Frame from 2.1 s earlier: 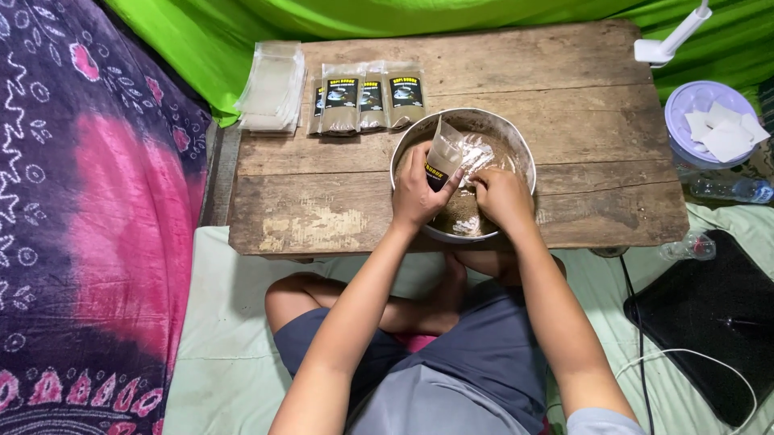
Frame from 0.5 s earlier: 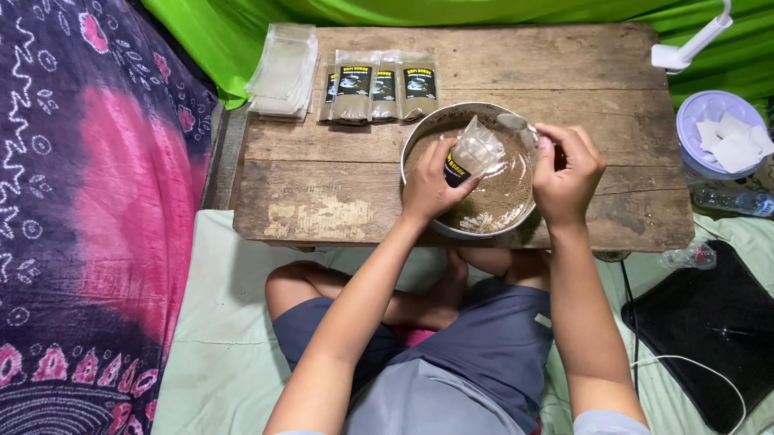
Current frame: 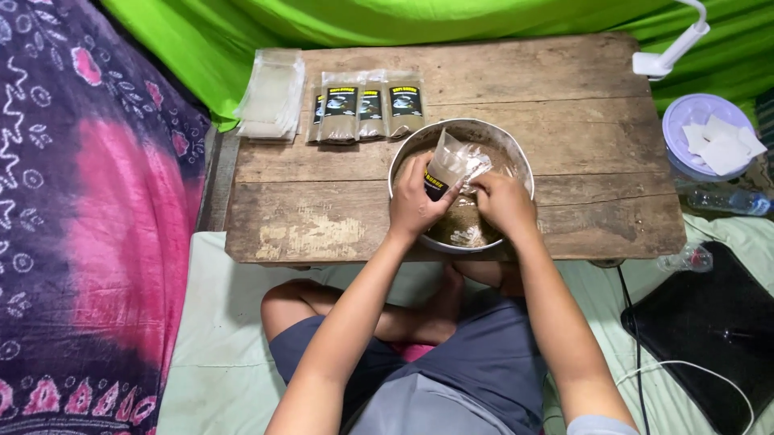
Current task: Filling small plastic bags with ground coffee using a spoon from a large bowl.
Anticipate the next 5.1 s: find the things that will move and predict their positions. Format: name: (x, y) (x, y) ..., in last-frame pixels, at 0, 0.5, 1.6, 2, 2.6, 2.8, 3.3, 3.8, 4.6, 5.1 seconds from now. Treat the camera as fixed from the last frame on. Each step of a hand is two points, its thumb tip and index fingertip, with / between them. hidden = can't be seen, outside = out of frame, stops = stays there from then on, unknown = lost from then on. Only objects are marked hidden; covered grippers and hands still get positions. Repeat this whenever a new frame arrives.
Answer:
small metal spoon: (469, 188) (473, 181) (470, 188) (478, 175) (479, 141) (496, 139) (479, 177) (470, 188) (505, 135) (502, 130)
right hand: (483, 187)/(473, 183) (485, 189)/(476, 183) (483, 194)/(475, 191) (494, 178)/(484, 173) (515, 151)/(500, 145) (517, 151)/(507, 146) (491, 185)/(484, 181) (481, 191)/(474, 188) (531, 147)/(519, 136) (525, 143)/(513, 136)

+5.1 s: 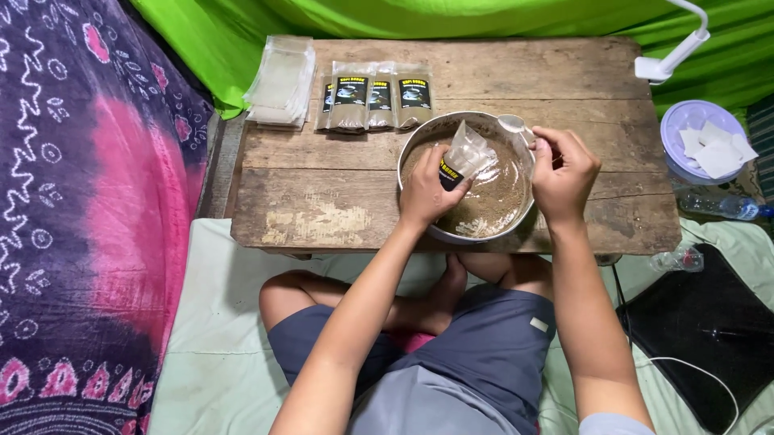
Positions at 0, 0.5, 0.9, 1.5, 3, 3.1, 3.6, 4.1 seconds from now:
small metal spoon: (515, 124) (492, 171) (486, 174) (480, 179) (486, 145) (488, 144) (484, 171) (491, 172)
right hand: (536, 138)/(526, 131) (507, 174)/(499, 168) (502, 181)/(499, 180) (495, 189)/(492, 187) (512, 153)/(497, 143) (513, 155)/(497, 146) (498, 177)/(488, 171) (505, 176)/(494, 167)

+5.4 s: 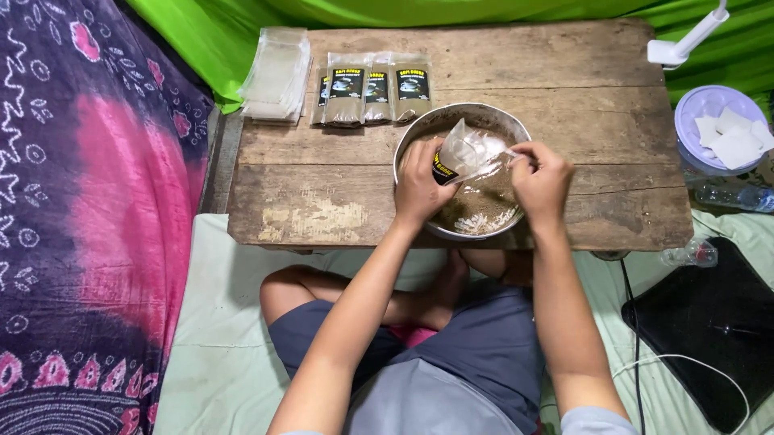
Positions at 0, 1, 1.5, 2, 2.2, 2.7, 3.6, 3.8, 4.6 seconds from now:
small metal spoon: (493, 147) (477, 172) (474, 178) (507, 134) (488, 129) (484, 167) (469, 183) (472, 177) (479, 174)
right hand: (522, 157)/(509, 151) (499, 176)/(490, 174) (498, 181)/(488, 177) (535, 141)/(521, 135) (525, 136)/(508, 131) (502, 163)/(492, 157) (492, 187)/(483, 184) (494, 182)/(484, 178) (498, 175)/(487, 170)

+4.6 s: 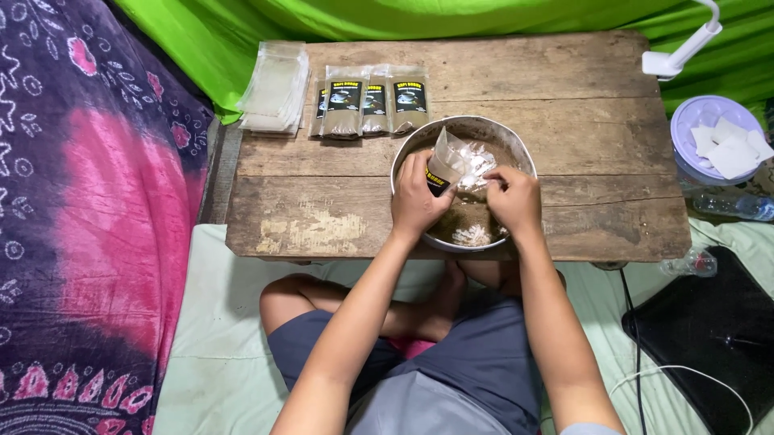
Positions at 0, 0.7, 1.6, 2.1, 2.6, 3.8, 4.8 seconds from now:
small metal spoon: (474, 181) (476, 141) (467, 184) (480, 170) (494, 127) (465, 192) (484, 172)
right hand: (493, 182)/(482, 177) (511, 151)/(493, 147) (488, 193)/(475, 188) (502, 174)/(490, 168) (521, 143)/(503, 137) (483, 195)/(472, 192) (504, 178)/(492, 172)

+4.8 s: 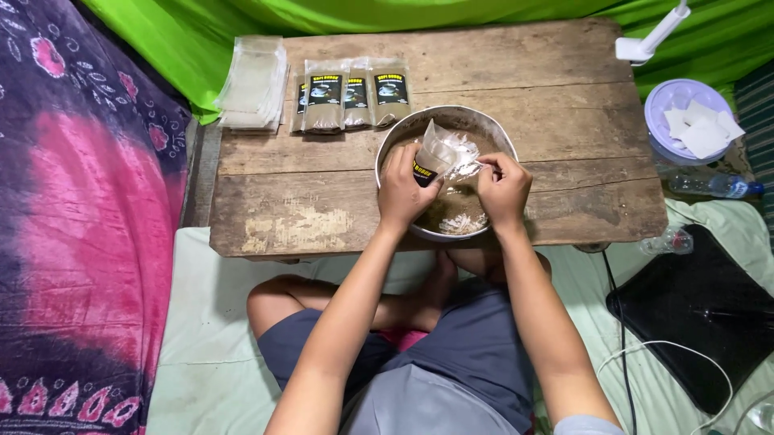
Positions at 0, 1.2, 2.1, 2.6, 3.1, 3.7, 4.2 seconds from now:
small metal spoon: (469, 163) (468, 167) (459, 168) (467, 159) (476, 124) (462, 169) (453, 182)
right hand: (489, 168)/(477, 163) (482, 167)/(472, 162) (476, 176)/(466, 172) (488, 164)/(480, 159) (505, 139)/(487, 134) (477, 170)/(467, 167) (471, 184)/(462, 182)

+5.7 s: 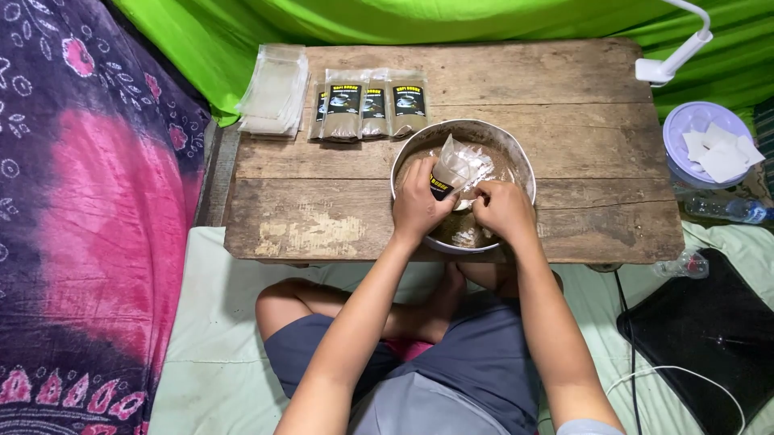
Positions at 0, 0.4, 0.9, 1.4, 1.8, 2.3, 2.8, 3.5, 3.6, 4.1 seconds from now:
small metal spoon: (467, 203) (465, 197) (469, 191) (469, 190) (468, 188) (466, 193) (480, 181) (490, 152) (501, 151) (481, 185)
right hand: (482, 202)/(479, 202) (479, 203)/(472, 199) (486, 196)/(478, 192) (487, 195)/(474, 191) (487, 194)/(474, 189) (485, 200)/(475, 195) (495, 181)/(486, 177) (517, 166)/(503, 157) (522, 165)/(511, 156) (497, 192)/(485, 185)

